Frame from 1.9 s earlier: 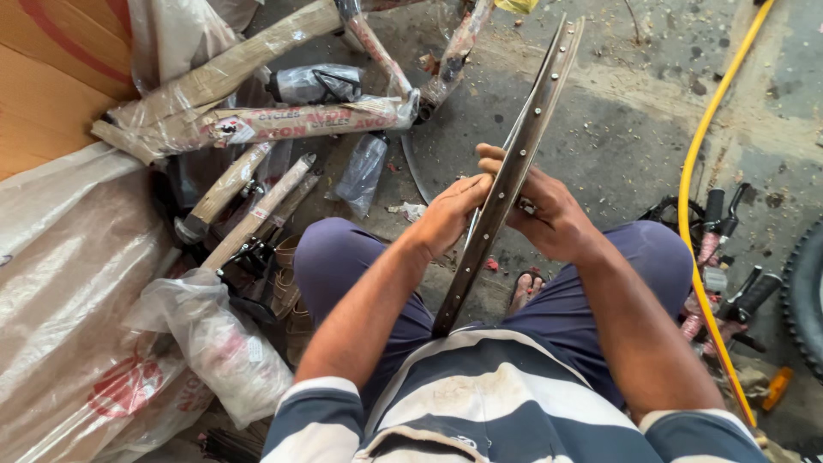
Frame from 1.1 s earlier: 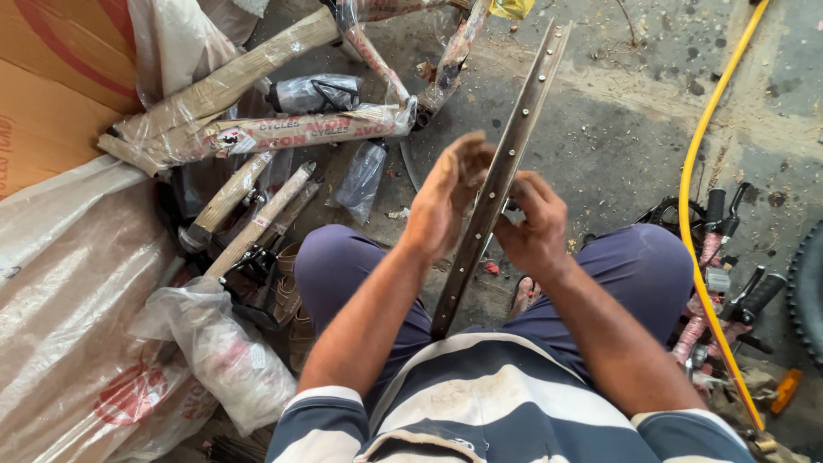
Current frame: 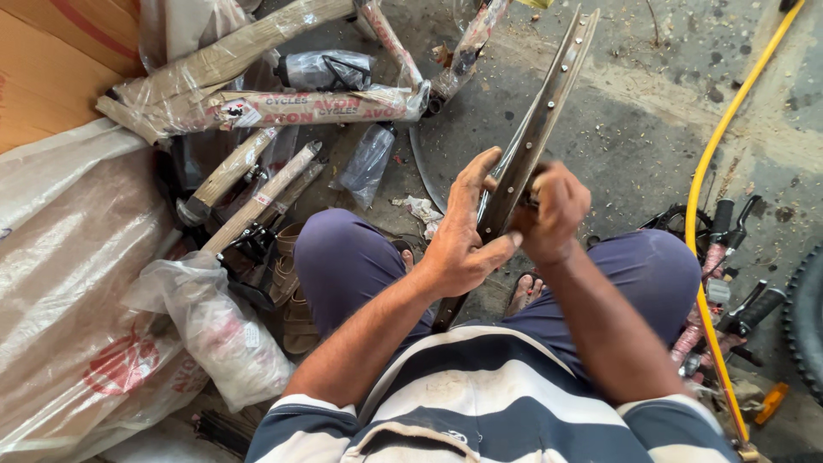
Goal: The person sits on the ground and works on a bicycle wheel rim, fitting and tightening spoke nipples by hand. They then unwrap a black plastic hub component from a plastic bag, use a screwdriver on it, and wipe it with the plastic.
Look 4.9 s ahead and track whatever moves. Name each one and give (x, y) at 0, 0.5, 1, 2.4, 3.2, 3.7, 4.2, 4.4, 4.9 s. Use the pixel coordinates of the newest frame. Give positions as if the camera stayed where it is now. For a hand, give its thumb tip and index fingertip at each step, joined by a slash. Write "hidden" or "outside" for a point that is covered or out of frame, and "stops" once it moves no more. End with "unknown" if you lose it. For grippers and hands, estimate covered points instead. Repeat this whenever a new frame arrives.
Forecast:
small metal spoke key: (531, 195) (529, 198) (527, 200) (554, 199) (544, 196) (534, 187) (545, 195) (539, 201) (548, 198)
left hand: (508, 240)/(490, 159) (516, 243)/(496, 154) (507, 245)/(500, 159) (487, 165)/(535, 181) (502, 180)/(524, 169) (486, 169)/(519, 169) (459, 149)/(521, 192) (459, 151)/(529, 182) (492, 177)/(521, 179)
right hand: (499, 182)/(532, 188) (542, 201)/(506, 173) (509, 213)/(521, 173) (518, 196)/(528, 165) (510, 204)/(515, 168) (522, 199)/(525, 168) (508, 197)/(514, 170) (494, 183)/(525, 186) (521, 202)/(515, 158)

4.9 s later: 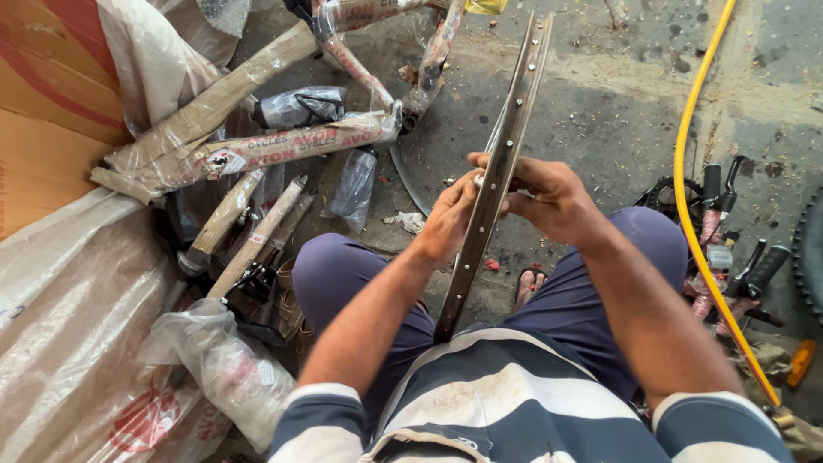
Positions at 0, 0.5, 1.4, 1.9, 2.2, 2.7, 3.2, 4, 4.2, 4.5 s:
spoked metal bicycle wheel: (494, 188) (486, 182) (474, 187) (475, 182) (468, 182) (468, 184) (472, 178) (485, 187) (481, 188) (481, 194)
small metal spoke key: (521, 194) (507, 194) (494, 201) (493, 202) (492, 202) (491, 202) (497, 205) (506, 209) (501, 215) (503, 206)
left hand: (468, 182)/(498, 180) (466, 176)/(480, 161) (481, 249)/(456, 172) (474, 250)/(446, 173) (472, 248)/(437, 171) (478, 252)/(438, 170) (505, 216)/(454, 133) (440, 217)/(461, 183) (452, 197)/(477, 185) (458, 196)/(478, 198)
right hand: (496, 203)/(483, 161) (463, 190)/(476, 165) (489, 209)/(496, 194) (485, 192)/(467, 175) (482, 196)/(465, 185) (467, 228)/(453, 185) (495, 195)/(481, 187) (468, 196)/(501, 191) (479, 216)/(482, 186) (477, 209)/(473, 178)

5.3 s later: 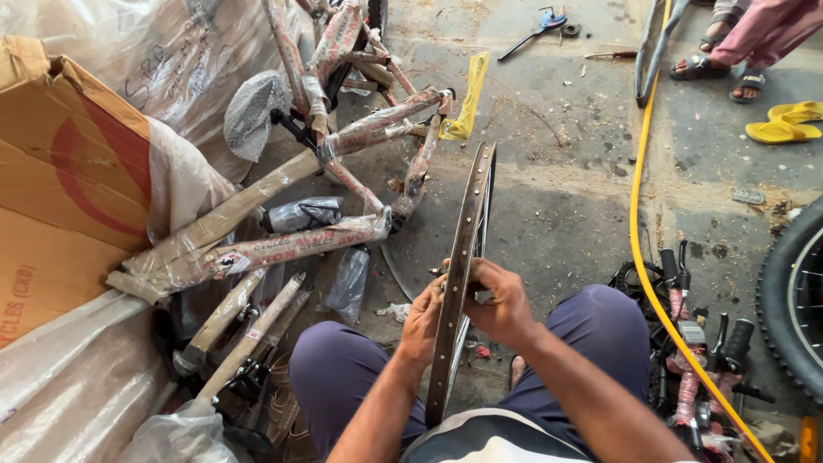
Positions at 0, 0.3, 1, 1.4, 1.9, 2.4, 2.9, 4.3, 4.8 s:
spoked metal bicycle wheel: (460, 283) (466, 286) (473, 274) (467, 271) (473, 271) (464, 271) (458, 288) stops
small metal spoke key: (481, 295) (487, 296) (488, 293) (482, 295) (490, 290) hidden hidden hidden (469, 277)
left hand: (436, 289)/(457, 275) (455, 276)/(476, 284) (462, 283)/(483, 287) (453, 294)/(463, 281) (427, 280)/(481, 284) (404, 257)/(447, 250) (464, 312)/(440, 248) (475, 309)/(445, 254) (474, 308)/(442, 251)
right hand: (456, 298)/(452, 275) (471, 305)/(448, 279) (465, 310)/(448, 279) (455, 287)/(470, 279) (471, 307)/(448, 277) (452, 298)/(461, 281) (468, 276)/(457, 260) (465, 269)/(444, 257) (459, 273)/(470, 258)

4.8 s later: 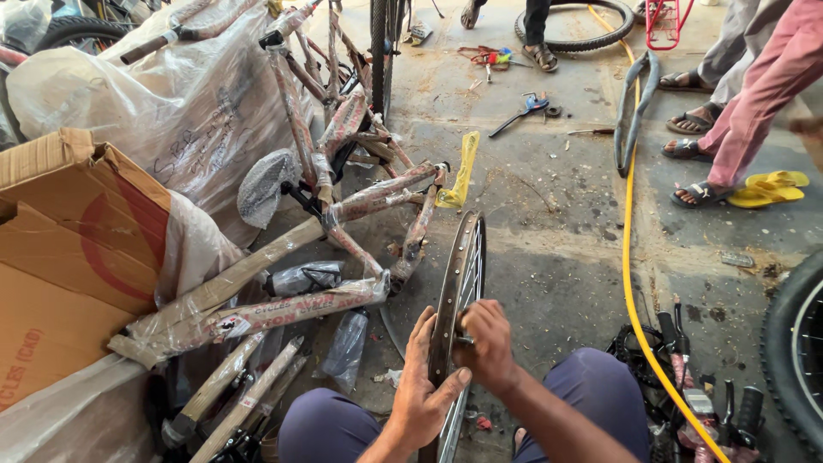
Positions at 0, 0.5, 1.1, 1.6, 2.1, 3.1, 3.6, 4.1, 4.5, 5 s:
small metal spoke key: (463, 341) (463, 338) (463, 334) hidden hidden (485, 338) (492, 342) (481, 338) stops
left hand: (466, 372)/(434, 314) (469, 378)/(436, 315) (461, 379)/(426, 318) (457, 364)/(430, 299) (462, 382)/(437, 311) (431, 321)/(475, 327) (451, 336)/(474, 327) (448, 326)/(464, 317) (428, 306)/(444, 285) (462, 387)/(434, 314)
right hand: (453, 336)/(463, 322) (465, 332)/(447, 323) (468, 350)/(453, 331) (463, 328)/(459, 311) (460, 346)/(448, 304) (459, 339)/(462, 319) (467, 343)/(461, 322) (455, 340)/(453, 315) (456, 336)/(462, 322) (485, 347)/(481, 334)

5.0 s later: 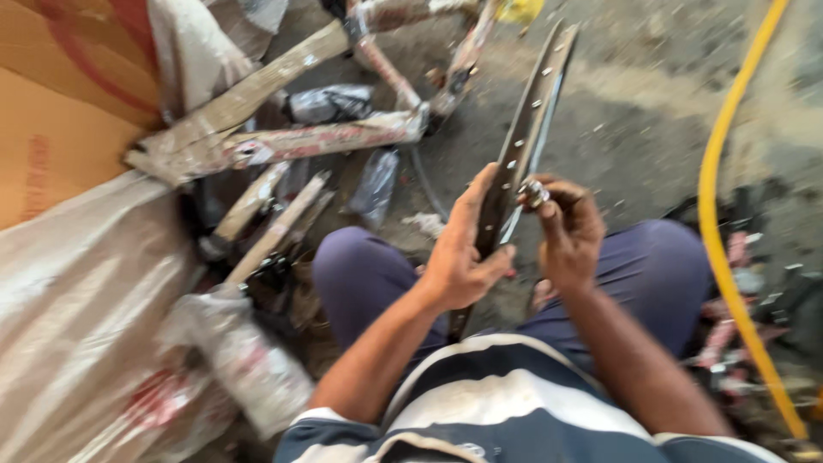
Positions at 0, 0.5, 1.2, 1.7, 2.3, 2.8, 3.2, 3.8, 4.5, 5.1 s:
spoked metal bicycle wheel: (509, 190) (507, 191) (511, 188) (508, 187) (504, 187) (507, 188) (507, 187) (511, 188) (516, 190) (527, 196)
left hand: (510, 250)/(490, 165) (501, 251)/(470, 165) (506, 252)/(472, 166) (506, 254)/(470, 167) (501, 251)/(467, 166) (506, 253)/(470, 167) (507, 254)/(474, 169) (507, 254)/(469, 170) (514, 251)/(478, 185) (511, 285)/(503, 264)
right hand: (541, 209)/(539, 193) (511, 202)/(497, 172) (521, 182)/(498, 169) (526, 190)/(507, 174) (504, 202)/(508, 177) (519, 181)/(495, 170) (506, 216)/(495, 177) (510, 200)/(502, 182) (516, 219)/(507, 187) (541, 209)/(539, 194)

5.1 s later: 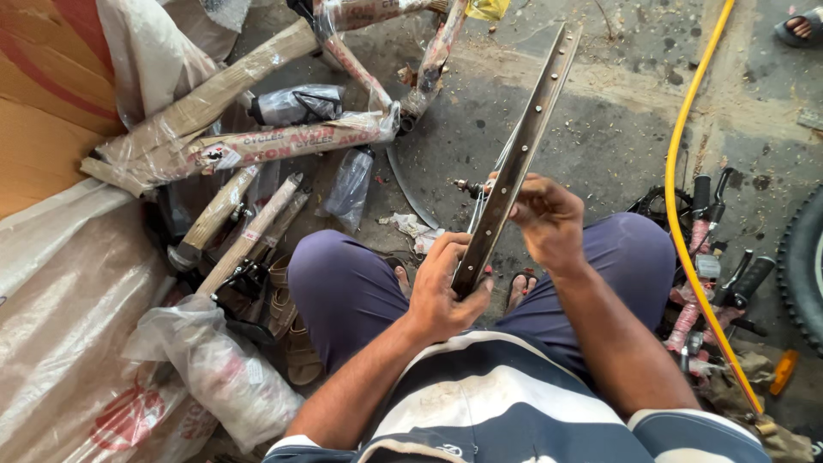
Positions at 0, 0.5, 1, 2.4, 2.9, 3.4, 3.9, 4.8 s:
spoked metal bicycle wheel: (499, 194) (496, 192) (496, 200) (496, 193) (510, 183) (516, 180) (569, 145) (523, 161)
left hand: (487, 282)/(479, 262) (459, 208)/(478, 190) (496, 195)/(502, 191) (493, 234)/(479, 165) (510, 155)/(513, 137) (484, 156)/(473, 170) (486, 136)/(488, 125) (485, 137)/(484, 159)
right hand: (513, 206)/(511, 191) (501, 209)/(499, 176) (499, 210)/(481, 176) (495, 206)/(493, 193) (567, 138)/(565, 152) (525, 179)/(520, 182) (572, 130)/(560, 135) (546, 135)/(541, 148)

